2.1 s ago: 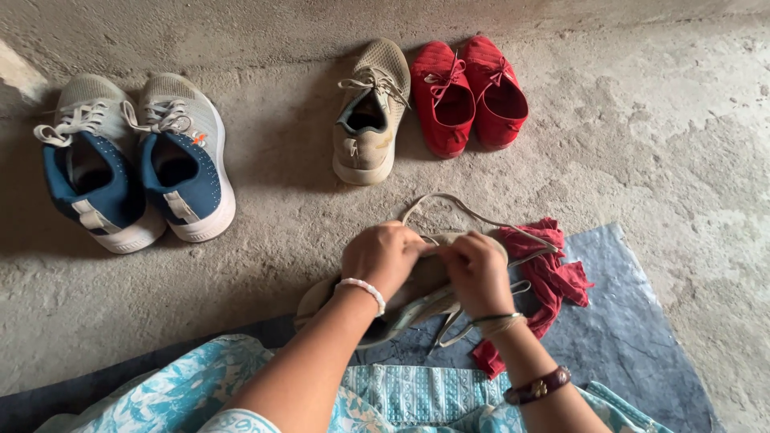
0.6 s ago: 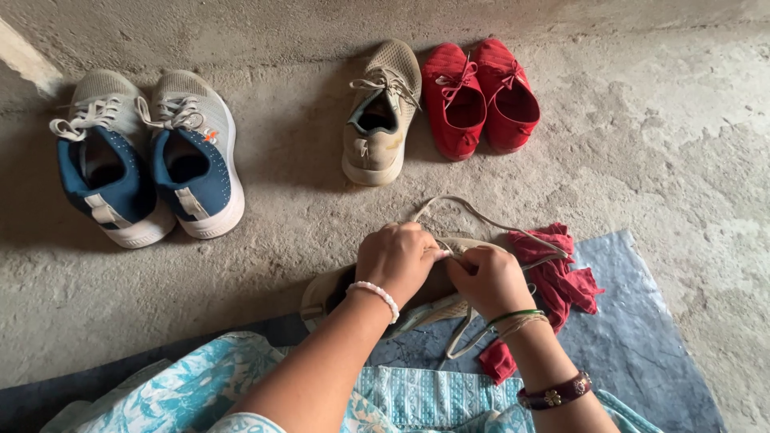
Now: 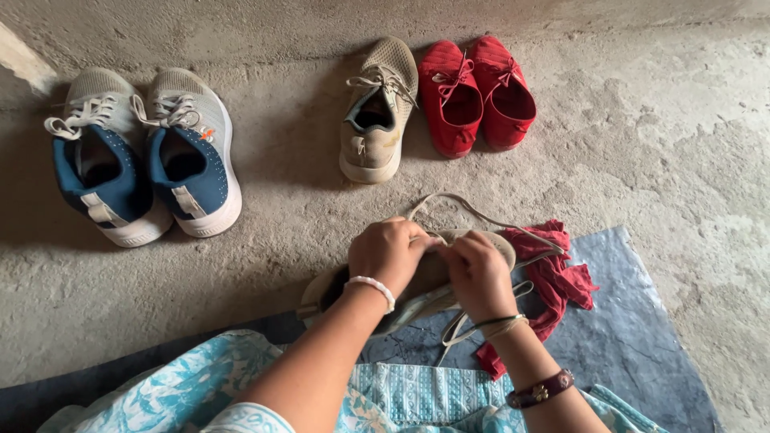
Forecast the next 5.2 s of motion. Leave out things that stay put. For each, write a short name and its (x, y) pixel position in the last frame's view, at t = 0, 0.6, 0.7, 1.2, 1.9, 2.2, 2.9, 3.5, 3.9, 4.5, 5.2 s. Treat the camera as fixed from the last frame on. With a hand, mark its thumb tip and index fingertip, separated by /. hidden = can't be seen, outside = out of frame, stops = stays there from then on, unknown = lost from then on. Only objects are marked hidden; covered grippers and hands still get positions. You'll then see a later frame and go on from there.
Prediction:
left hand: (434, 239)/(421, 245) (430, 243)/(421, 247) (431, 242)/(420, 245) (434, 240)/(421, 243) (434, 245)/(424, 247) (434, 243)/(425, 244) (409, 257)/(405, 243) (414, 246)/(413, 242) (436, 255)/(425, 251) (429, 242)/(418, 246) (431, 242)/(426, 244)
right hand: (447, 250)/(455, 253) (444, 258)/(457, 259) (445, 255)/(452, 254) (453, 252)/(458, 256) (453, 255)/(459, 259) (451, 250)/(453, 258) (442, 272)/(454, 281) (446, 255)/(456, 265) (454, 245)/(451, 260) (441, 258)/(435, 256) (447, 244)/(444, 257)

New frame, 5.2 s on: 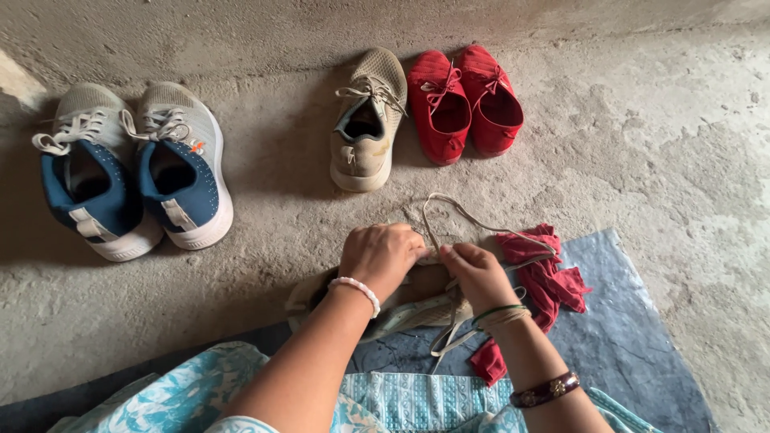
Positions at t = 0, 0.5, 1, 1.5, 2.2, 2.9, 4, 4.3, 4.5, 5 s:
beige mesh sneaker: (405, 292) (403, 292) (391, 294) (399, 287) (397, 304) (403, 309) (390, 313) stops
left hand: (422, 249)/(417, 251) (429, 254)/(415, 253) (424, 271)/(418, 252) (415, 307)/(406, 282) (407, 306)/(400, 295) (394, 320)/(397, 311) (405, 282)/(401, 319) (399, 271)/(403, 312) (407, 277)/(383, 320) (403, 279)/(403, 310)
right hand: (438, 250)/(435, 264) (455, 248)/(447, 261) (422, 297)/(435, 263) (399, 329)/(386, 297) (409, 365)/(421, 292) (417, 347)/(414, 304) (434, 319)/(439, 311) (429, 304)/(441, 310) (427, 303)/(431, 301) (440, 304)/(436, 300)

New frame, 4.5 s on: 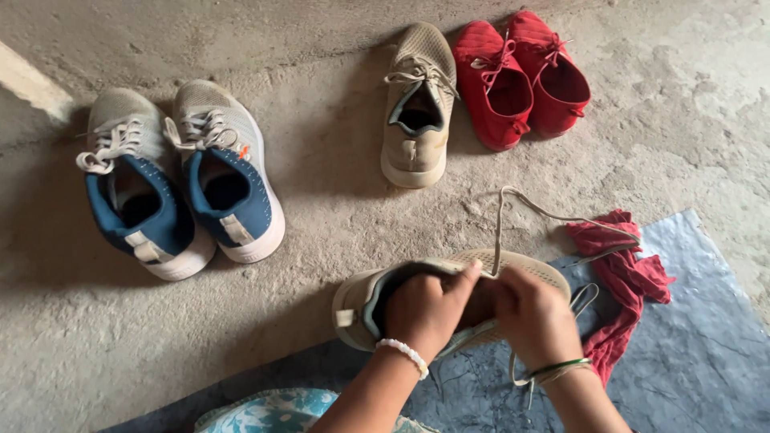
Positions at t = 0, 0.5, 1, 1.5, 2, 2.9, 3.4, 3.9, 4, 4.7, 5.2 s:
beige mesh sneaker: (451, 302) (452, 301) (450, 301) (450, 299) (443, 298) (441, 297) (436, 293) stops
left hand: (475, 268)/(449, 311) (469, 270)/(468, 300) (471, 266)/(472, 295) (494, 273)/(453, 310) (471, 256)/(470, 294) (472, 256)/(465, 291) (466, 253)/(464, 290) (461, 247)/(450, 284) (465, 247)/(453, 285) (462, 251)/(458, 288) (467, 252)/(461, 290)
right hand: (494, 292)/(497, 290) (507, 292)/(503, 289) (497, 291)/(501, 293) (490, 300)/(495, 306) (484, 293)/(490, 297) (493, 291)/(495, 294) (491, 285)/(492, 289) (480, 271)/(492, 264) (485, 275)/(497, 271) (486, 279)/(488, 278) (496, 284)/(493, 284)

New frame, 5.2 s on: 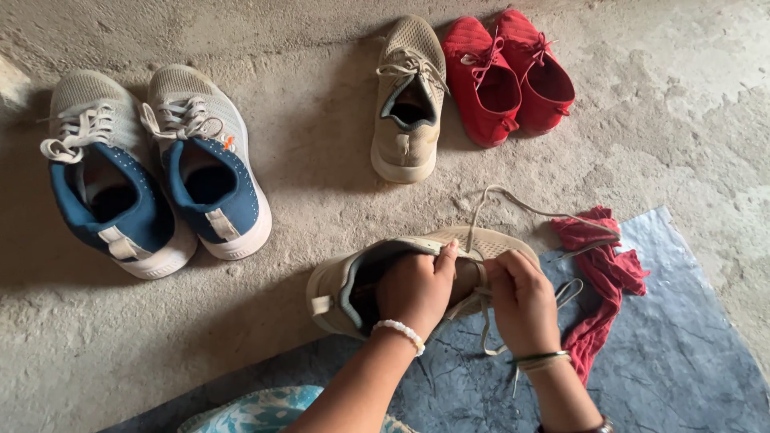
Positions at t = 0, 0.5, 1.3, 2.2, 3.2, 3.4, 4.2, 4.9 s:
left hand: (455, 245)/(448, 282) (456, 244)/(444, 276) (447, 236)/(437, 267) (453, 241)/(443, 274) stops
right hand: (483, 276)/(480, 276) (486, 273)/(489, 277) (466, 262)/(465, 260) (473, 276)/(468, 270) (474, 278)/(475, 277) (481, 264)/(489, 272) (474, 264)/(473, 264) (480, 265)/(483, 270)

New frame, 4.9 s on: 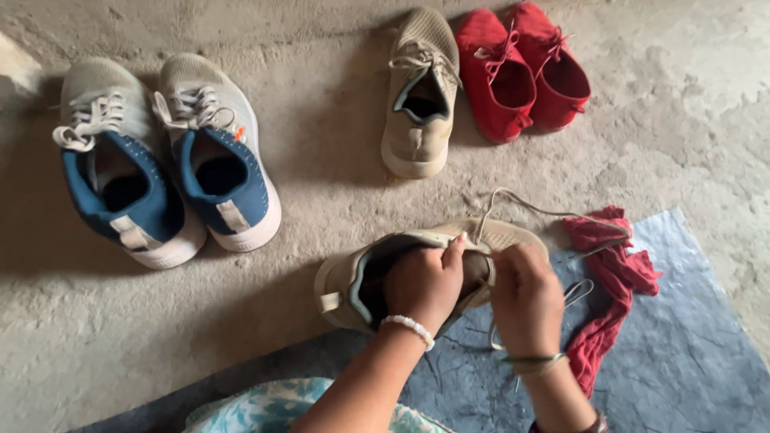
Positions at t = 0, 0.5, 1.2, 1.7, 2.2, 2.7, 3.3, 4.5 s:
right hand: (491, 264)/(494, 269) (504, 261)/(512, 263) (467, 254)/(491, 264) (470, 254)/(476, 263) (476, 263)/(484, 271) (484, 267)/(488, 272) (479, 274)/(500, 278) (481, 262)/(494, 272)

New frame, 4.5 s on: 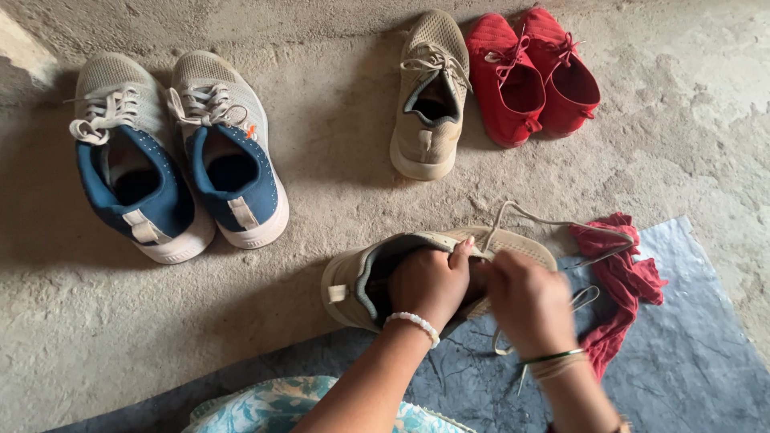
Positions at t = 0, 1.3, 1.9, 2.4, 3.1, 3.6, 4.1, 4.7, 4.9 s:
right hand: (485, 265)/(498, 275) (501, 272)/(505, 273) (482, 280)/(490, 285) (478, 266)/(481, 274) (490, 269)/(498, 277) (493, 272)/(493, 272) (498, 274)/(495, 275) (501, 277)/(496, 279) (500, 275)/(506, 287)

